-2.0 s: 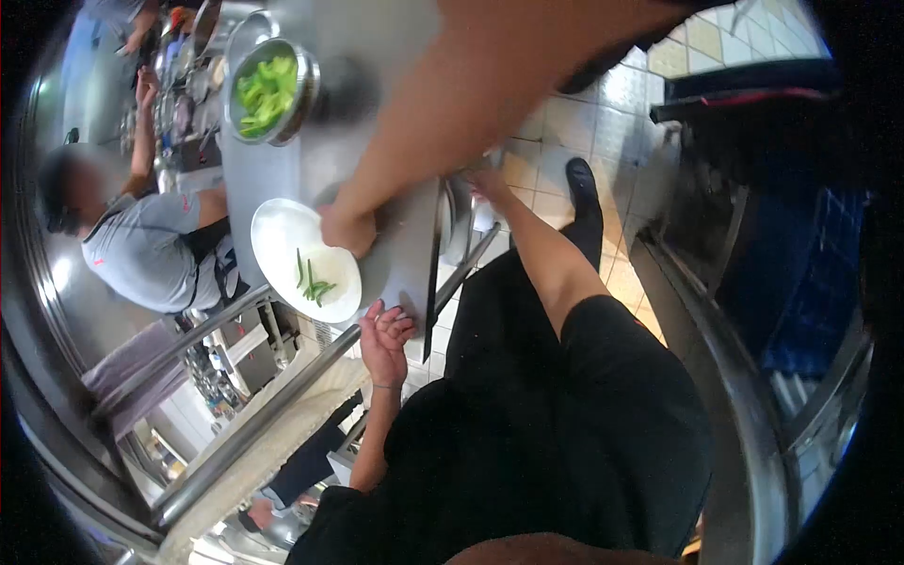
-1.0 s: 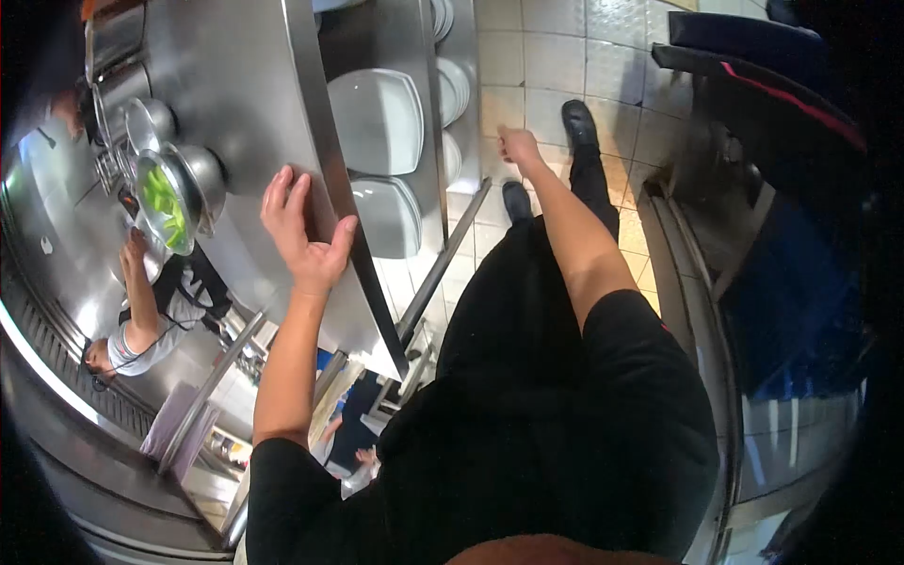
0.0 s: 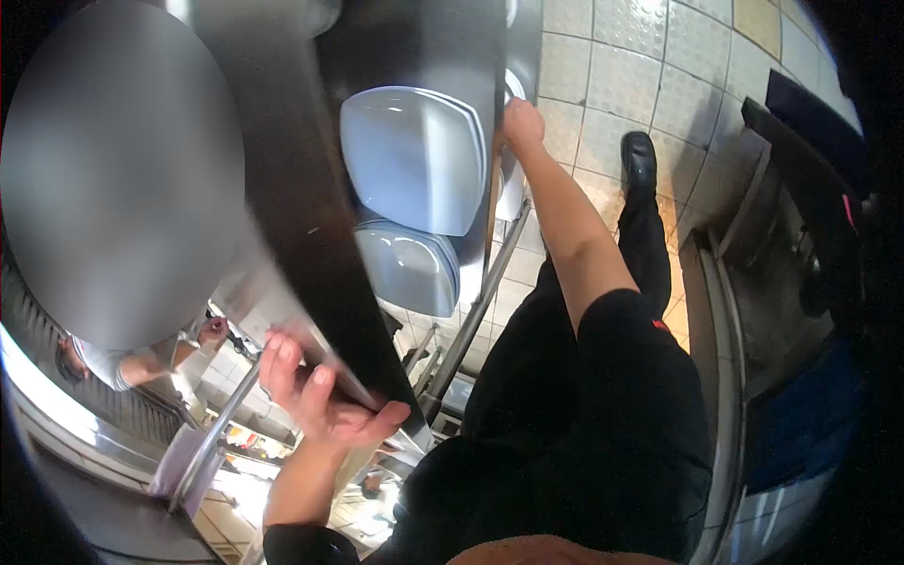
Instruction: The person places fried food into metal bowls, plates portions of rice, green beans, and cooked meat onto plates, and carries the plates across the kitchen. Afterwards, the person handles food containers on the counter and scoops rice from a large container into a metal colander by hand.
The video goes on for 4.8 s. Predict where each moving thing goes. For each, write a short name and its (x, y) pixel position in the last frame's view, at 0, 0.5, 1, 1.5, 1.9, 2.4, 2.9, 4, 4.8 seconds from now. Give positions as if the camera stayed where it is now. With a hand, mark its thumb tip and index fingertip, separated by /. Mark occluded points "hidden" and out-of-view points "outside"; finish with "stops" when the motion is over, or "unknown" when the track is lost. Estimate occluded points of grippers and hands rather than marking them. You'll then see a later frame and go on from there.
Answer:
empty round white plate: (514, 93) (614, 115) (802, 213) hidden (115, 492) (111, 410) (86, 267) (90, 247) (90, 247)
steel bowl of sliced green vegetables: (131, 275) (131, 275) (131, 275) (125, 258) (202, 346) (180, 391) stops
empty steel bowl: (85, 161) (85, 161) (85, 161) (85, 161) (85, 161) (85, 161) (66, 311) hidden hidden
left hand: (406, 407)/(324, 368) (403, 469)/(308, 415) (211, 459)/(232, 445) (168, 328)/(169, 306) (235, 382)/(232, 370) (92, 339)/(119, 304) (93, 340)/(97, 326) unknown
right hand: (513, 113)/(514, 111) (577, 111)/(578, 103) (811, 269)/(815, 223) unknown

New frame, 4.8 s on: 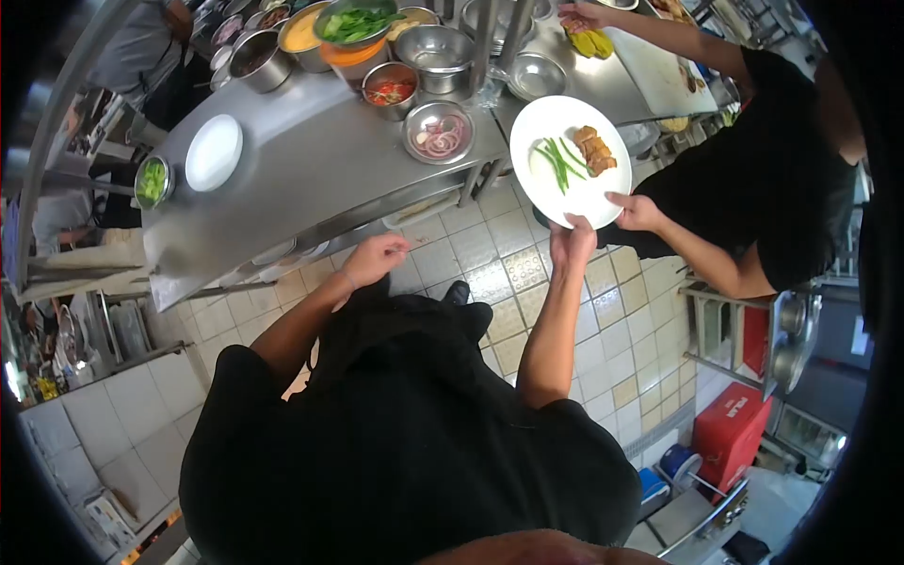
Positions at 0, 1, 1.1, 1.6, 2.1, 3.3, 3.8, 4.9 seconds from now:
white plate with rice, green beans and meat: (571, 161) (271, 234) (230, 258) (173, 321) (123, 303) (81, 288) (83, 305) hidden
left hand: (402, 255)/(407, 247) (158, 339)/(166, 321) (147, 345)/(154, 328) (133, 372)/(134, 365) (88, 368)/(93, 362) (72, 382)/(74, 395) (74, 385)/(75, 396) (75, 379)/(81, 400)
right hand: (569, 217)/(578, 195) (227, 290)/(227, 273) (195, 297)/(194, 284) (141, 322)/(141, 318) (90, 314)/(93, 315) (71, 289)/(72, 289) (76, 302)/(77, 300) (90, 334)/(93, 331)

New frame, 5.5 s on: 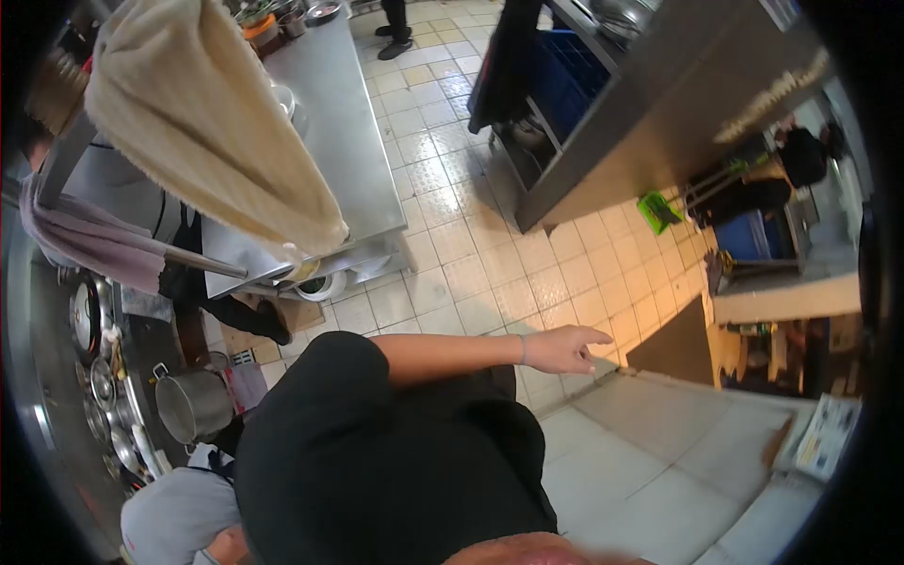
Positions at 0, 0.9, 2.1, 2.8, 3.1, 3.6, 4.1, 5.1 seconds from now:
empty round white plate: (287, 105) (266, 105) (247, 135) stops
steel bowl of leafy greens: (256, 13) (256, 13) (256, 13) (268, 1) (279, 6) stops
round orange lid: (261, 28) (261, 28) (261, 28) (261, 28) (261, 28) (258, 27) (267, 27) (270, 50)
left hand: (590, 371)/(608, 340) (278, 125)/(282, 130) (270, 22)/(268, 31) (263, 3)/(263, 7) (268, 6)/(266, 15) (274, 18)/(251, 16) (282, 22)/(260, 17) (260, 43)/(259, 55)
right hand: (555, 426)/(553, 432) (486, 94)/(486, 99) (335, 5)/(337, 9) outside/(330, 0) outside (275, 21)/(268, 22) (284, 16)/(268, 21) (292, 37)/(271, 36)

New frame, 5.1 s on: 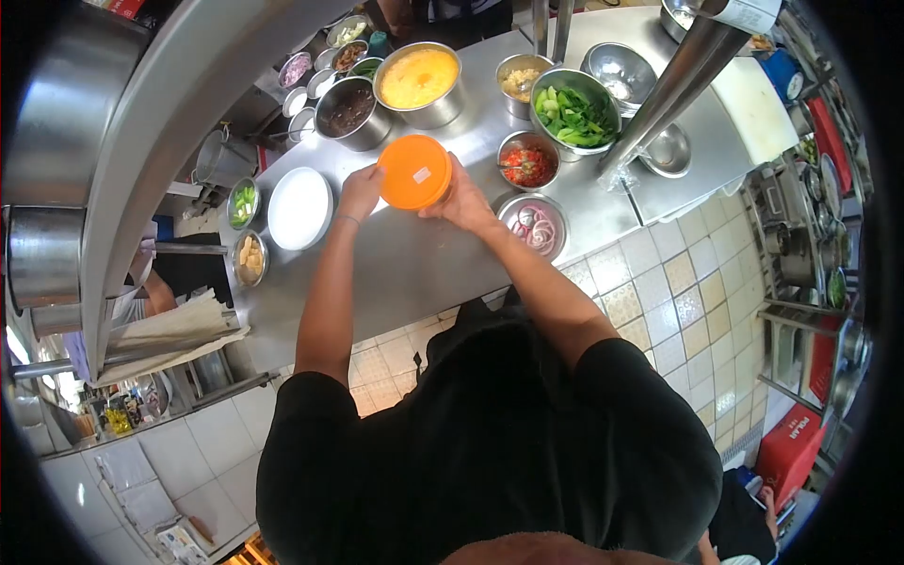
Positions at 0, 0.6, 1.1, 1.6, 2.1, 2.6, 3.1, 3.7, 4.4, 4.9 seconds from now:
steel bowl of red onion rings: (533, 227) (533, 227) (533, 227) (533, 227) (533, 227) (533, 227) (523, 236) (524, 232) (565, 265) hidden
clear plastic tub of brown sauce: (415, 186) (415, 186) (415, 187) (427, 195) (422, 193) (407, 175) (407, 175) (421, 169) (541, 224) hidden
round orange lid: (414, 171) (413, 170) (413, 171) (419, 167) (417, 169) (463, 101) (485, 133) (476, 133) (476, 133) hidden
left hand: (382, 168)/(382, 168) (383, 172)/(382, 174) (378, 188)/(381, 190) (379, 176)/(371, 176) (381, 181)/(381, 182) (476, 141)/(473, 135) (486, 145)/(485, 137) (397, 184)/(396, 190) (618, 212)/(609, 193) (760, 378)/(761, 368)
right hand: (425, 212)/(448, 154) (426, 211)/(444, 157) (425, 213)/(450, 158) (417, 218)/(430, 164) (420, 220)/(436, 164) (490, 242)/(514, 205) (547, 250)/(556, 235) (543, 240)/(550, 236) (703, 349)/(701, 345) (770, 409)/(767, 404)

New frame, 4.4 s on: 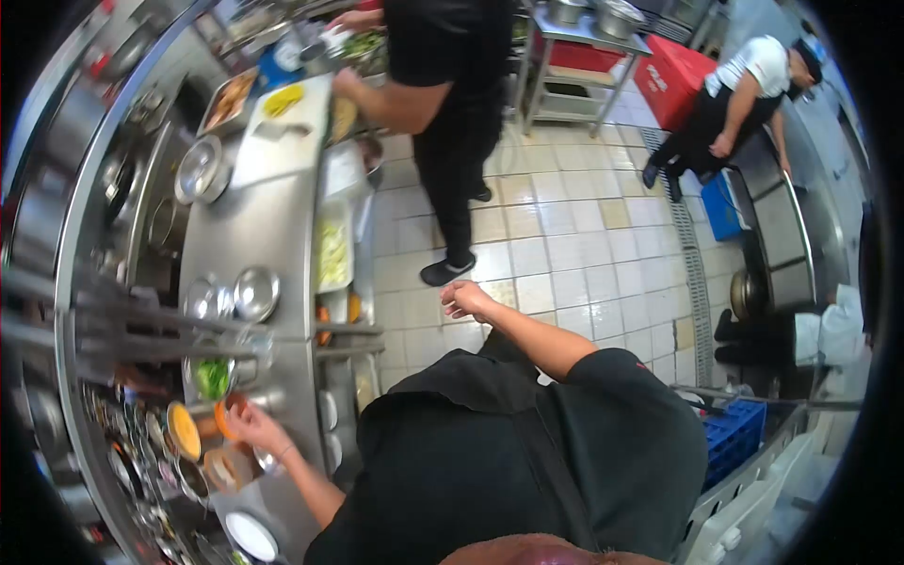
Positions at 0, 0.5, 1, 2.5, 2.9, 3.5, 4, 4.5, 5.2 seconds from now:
left hand: (247, 403)/(234, 404) (514, 204)/(508, 197) (642, 89)/(640, 91) outside outside outside outside stops
right hand: (442, 299)/(440, 296) (574, 172)/(569, 175) (673, 201)/(667, 204) outside outside outside outside outside outside

